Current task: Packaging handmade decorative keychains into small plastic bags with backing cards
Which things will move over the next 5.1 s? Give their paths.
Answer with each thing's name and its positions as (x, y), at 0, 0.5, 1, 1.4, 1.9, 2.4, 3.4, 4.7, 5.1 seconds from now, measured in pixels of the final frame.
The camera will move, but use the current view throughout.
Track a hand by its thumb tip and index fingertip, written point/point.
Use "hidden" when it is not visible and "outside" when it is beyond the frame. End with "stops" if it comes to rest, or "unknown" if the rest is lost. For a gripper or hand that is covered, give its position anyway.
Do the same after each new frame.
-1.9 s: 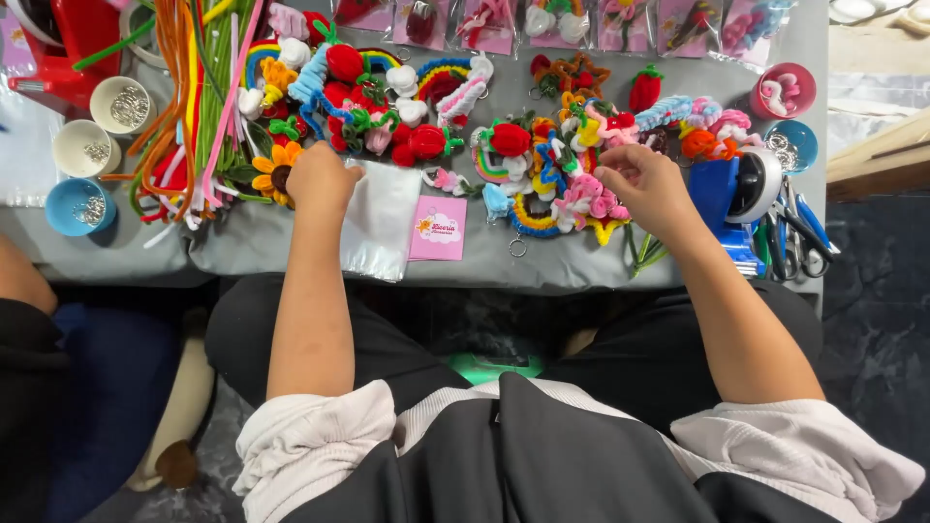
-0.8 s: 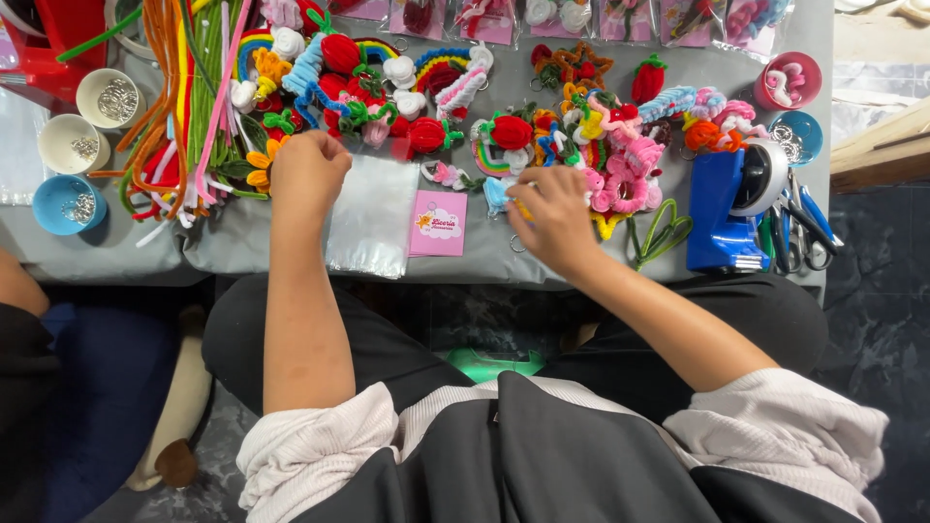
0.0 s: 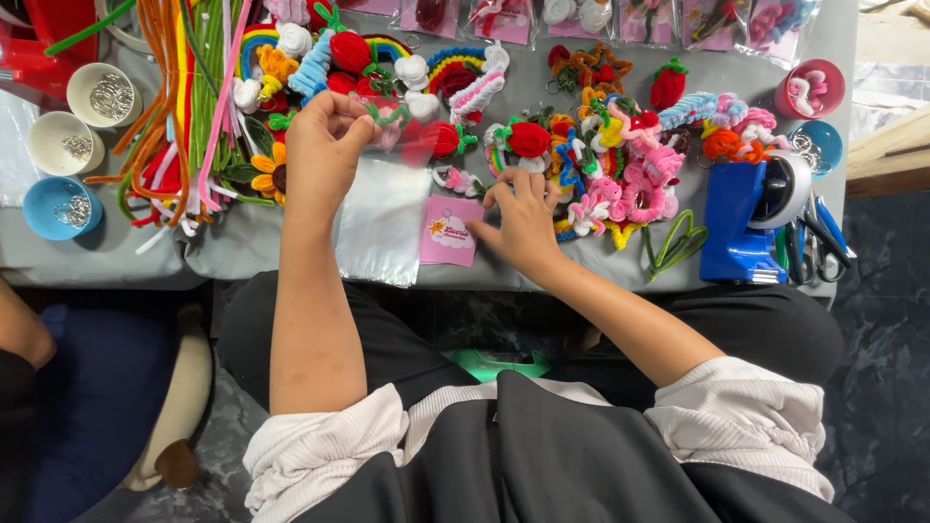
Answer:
clear plastic bag: (389, 153) (422, 138) (510, 209) (517, 203) (515, 207) (521, 207) (520, 208) (523, 228) (522, 225)
pink backing card: (450, 231) (527, 165) (599, 111) (579, 110) (569, 124) (552, 168) (536, 185) (533, 212) (529, 220)
left hand: (367, 125)/(366, 122) (403, 133)/(395, 120) (514, 179)/(519, 178) (522, 181)/(521, 178) (520, 183)/(520, 179) (519, 179)/(515, 176) (521, 181)/(520, 176) (524, 203)/(524, 199) (525, 206)/(527, 200)
right hand: (468, 224)/(491, 210) (565, 169)/(567, 136) (627, 109)/(622, 113) (599, 121)/(600, 110) (587, 131)/(591, 114) (565, 154)/(556, 139) (553, 172)/(541, 155) (560, 201)/(545, 179) (555, 210)/(537, 190)

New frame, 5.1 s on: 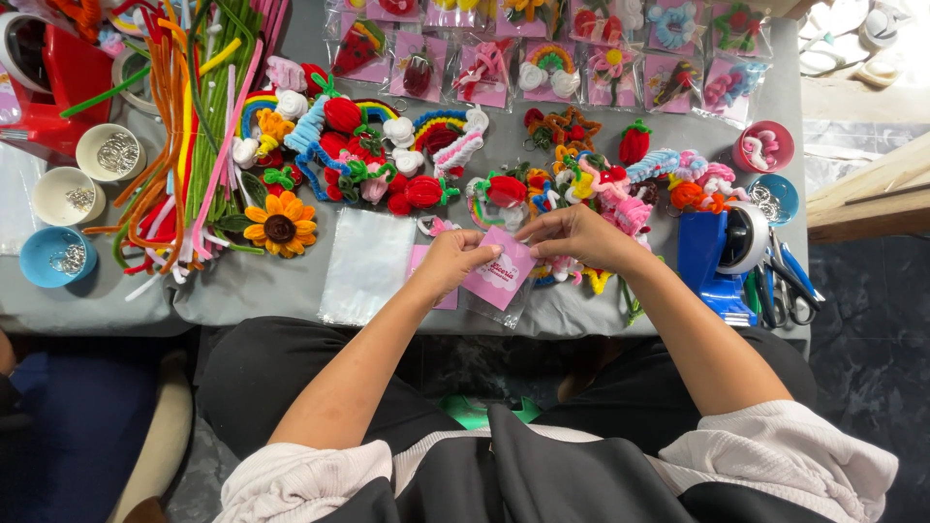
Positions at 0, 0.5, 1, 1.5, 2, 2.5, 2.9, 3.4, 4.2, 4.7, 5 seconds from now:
clear plastic bag: (501, 270) (499, 269) (500, 269) (490, 259) (423, 178) (375, 156) (361, 148) (314, 127) (315, 126) (319, 126) (325, 127)
pink backing card: (498, 267) (496, 275) (497, 277) (484, 265) (417, 201) (376, 176) (363, 168) (320, 145) stops
white and pink cake-slice keychain with red cherry: (461, 147) (461, 147) (461, 147) (461, 147) (461, 147) (461, 147) (461, 147) (461, 147) (465, 170) (461, 164) (459, 160)
orange and brown pipe-cleaner keychain: (562, 128) (562, 128) (562, 128) (562, 128) (562, 128) (547, 132) (527, 141) (513, 153) (520, 154) stops
left hand: (503, 253)/(505, 247) (502, 256)/(505, 248) (495, 263)/(498, 257) (487, 249)/(490, 243) (411, 183)/(411, 175) (366, 159)/(364, 149) (351, 150)/(348, 140) (298, 131)/(297, 125) stops
right hand: (531, 257)/(514, 238) (531, 263)/(510, 245) (532, 261)/(512, 245) (532, 255)/(511, 239) (599, 148)/(578, 131) (548, 146)/(564, 136) (539, 162)/(537, 150) (510, 126)/(507, 130) (497, 149)/(473, 147) (465, 194)/(448, 179) (464, 180)/(452, 146)

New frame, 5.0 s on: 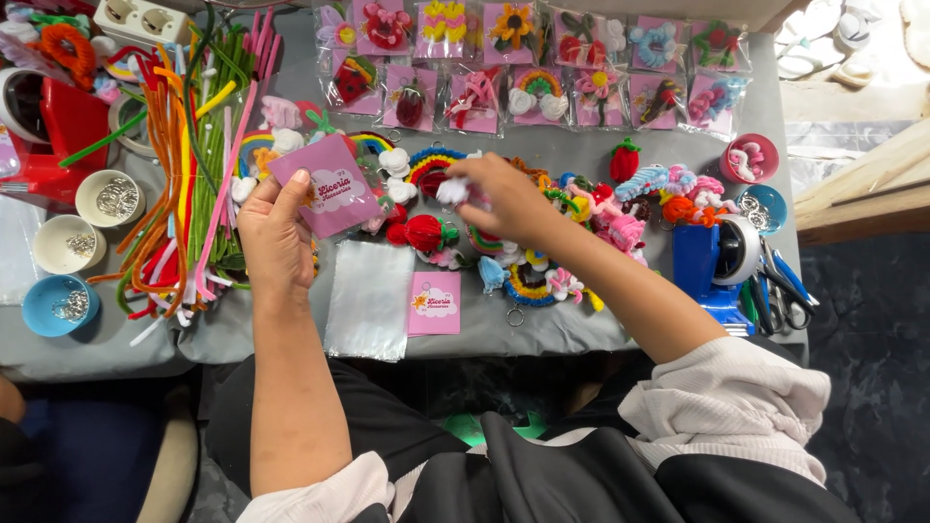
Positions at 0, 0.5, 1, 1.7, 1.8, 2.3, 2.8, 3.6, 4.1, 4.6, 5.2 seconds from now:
clear plastic bag: (324, 167) (343, 172) (373, 185) (463, 219) (475, 221) (498, 234) (495, 240) (482, 232) (487, 231) (502, 227) (502, 227)
pink backing card: (327, 186) (346, 190) (376, 206) (464, 239) (475, 241) (493, 257) (493, 262) (481, 252) (486, 250) (496, 251) (496, 247)
white and pink cake-slice keychain with red cherry: (456, 190) (565, 216) (576, 234) (551, 236) (550, 236) (532, 237) (526, 237) (500, 219) (505, 221) (524, 229) (531, 238)
left hand: (303, 177)/(299, 168) (325, 178)/(322, 168) (362, 191)/(362, 183) (451, 234)/(465, 221) (467, 239)/(476, 222) (497, 252)/(496, 242) (489, 242)/(496, 240) (470, 232)/(474, 225) (483, 238)/(485, 224) (502, 251)/(500, 230) (497, 252)/(497, 235)
right hand: (462, 209)/(449, 177) (585, 193)/(580, 180) (587, 246)/(580, 212) (570, 253)/(570, 218) (567, 252)/(568, 215) (550, 261)/(554, 225) (547, 255)/(553, 226) (547, 256)/(544, 256) (566, 232)/(570, 228) (544, 250)/(552, 207) (543, 261)/(542, 224)

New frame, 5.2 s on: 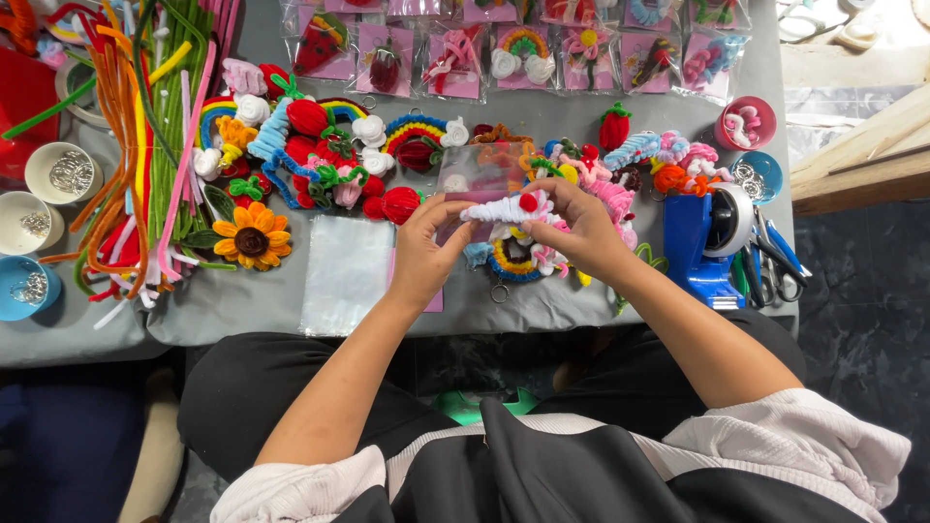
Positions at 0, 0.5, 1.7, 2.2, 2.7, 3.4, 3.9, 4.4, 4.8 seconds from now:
clear plastic bag: (480, 196) (477, 194) (461, 205) (483, 236) (466, 241) (470, 245) stops
pink backing card: (474, 218) (474, 215) (459, 228) (474, 256) (460, 256) (464, 258) stops
white and pink cake-slice keychain with red cherry: (510, 208) (509, 207) (567, 189) (582, 152) (563, 159) (538, 158) (522, 171) (529, 166) (535, 167)
left hand: (475, 223)/(475, 205) (477, 225)/(472, 203) (438, 209)/(405, 156) (474, 225)/(477, 219) (463, 206)/(472, 205) (480, 217)/(477, 211) stops
right hand: (524, 232)/(523, 193) (518, 230)/(516, 191) (595, 156)/(597, 154) (626, 134)/(624, 138) (605, 142)/(605, 146) (581, 141)/(580, 143) (563, 151)/(563, 149) (572, 142)/(571, 140) (573, 144)/(571, 146)

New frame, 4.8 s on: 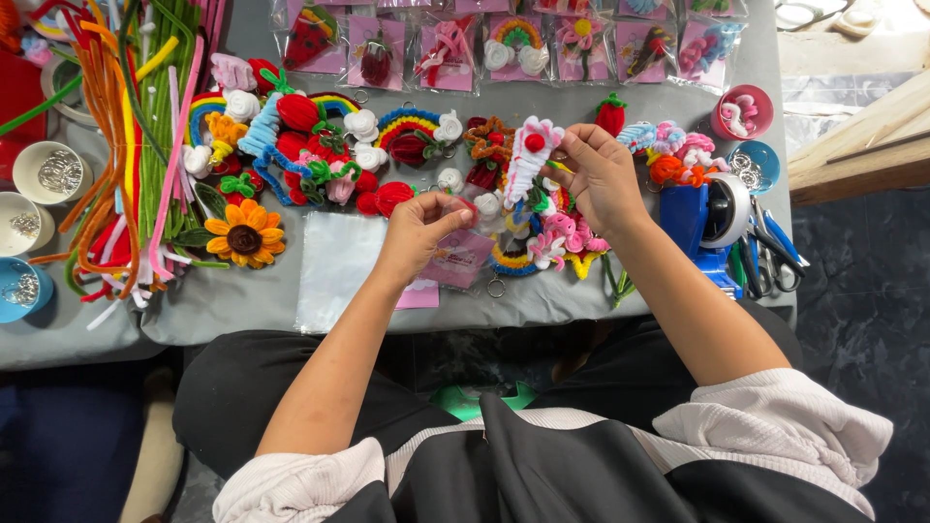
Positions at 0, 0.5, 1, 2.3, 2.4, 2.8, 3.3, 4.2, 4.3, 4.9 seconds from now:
clear plastic bag: (462, 244) (462, 244) (464, 254) (455, 272) (456, 272) (456, 271) (454, 274) (462, 195) (466, 195) (470, 198)
pink backing card: (456, 257) (456, 257) (462, 265) (449, 281) (450, 283) (449, 283) (448, 286) (437, 197) (440, 196) (445, 201)
white and pink cake-slice keychain with red cherry: (529, 158) (520, 164) (496, 185) (491, 223) (490, 226) (486, 230) (482, 245) (496, 187) (497, 188) (487, 194)
left hand: (475, 213)/(470, 206) (474, 214)/(469, 207) (475, 208)/(472, 207) (464, 211)/(469, 215) (465, 212)/(470, 215) (464, 213)/(469, 217) (463, 209)/(471, 211) (424, 185)/(439, 185) stops
right hand: (566, 134)/(565, 136) (556, 141)/(555, 140) (535, 157)/(534, 158) (500, 201)/(492, 188) (497, 206)/(493, 197) (485, 221)/(492, 213) (484, 248)/(489, 221) (522, 199)/(515, 159) (521, 191)/(518, 156) (510, 193)/(515, 172)

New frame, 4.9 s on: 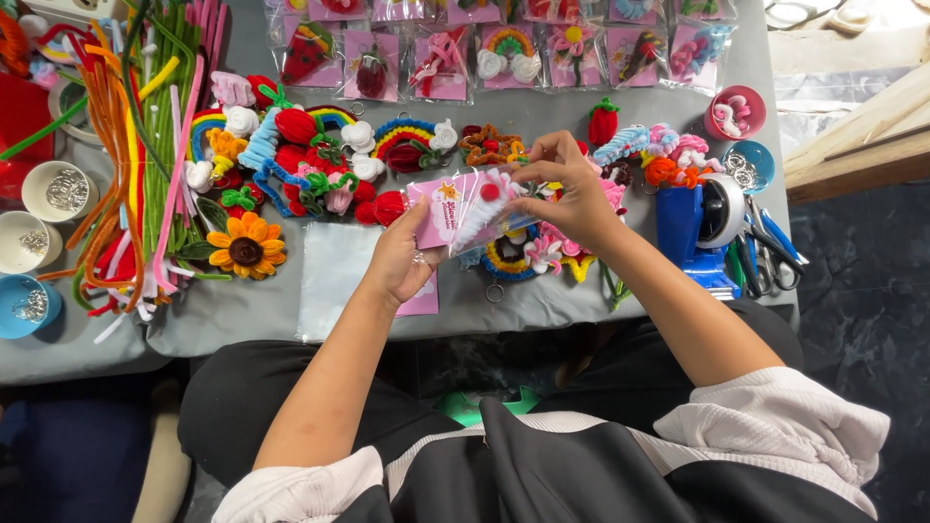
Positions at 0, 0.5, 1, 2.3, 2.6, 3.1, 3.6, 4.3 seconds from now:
clear plastic bag: (468, 208) (471, 223) (470, 231) (481, 233) (482, 234) (472, 229) (474, 232) (459, 209)
pink backing card: (443, 211) (451, 230) (457, 239) (467, 239) (468, 240) (462, 233) (463, 238) (446, 218)
white and pink cake-slice keychain with red cherry: (484, 203) (478, 222) (463, 231) (474, 237) (470, 236) (463, 229) (460, 235) (446, 217)
left hand: (421, 200)/(442, 198) (414, 190)/(441, 191) (422, 196)/(458, 196) (422, 206)/(458, 210) (425, 205)/(460, 211) (417, 192)/(462, 194) (427, 199)/(465, 204) (401, 188)/(435, 177)
right hand: (507, 202)/(510, 181) (503, 218)/(506, 199) (496, 231)/(491, 216) (496, 238)/(486, 203) (499, 230)/(489, 202) (508, 219)/(504, 207) (504, 230)/(486, 210) (516, 209)/(518, 209)

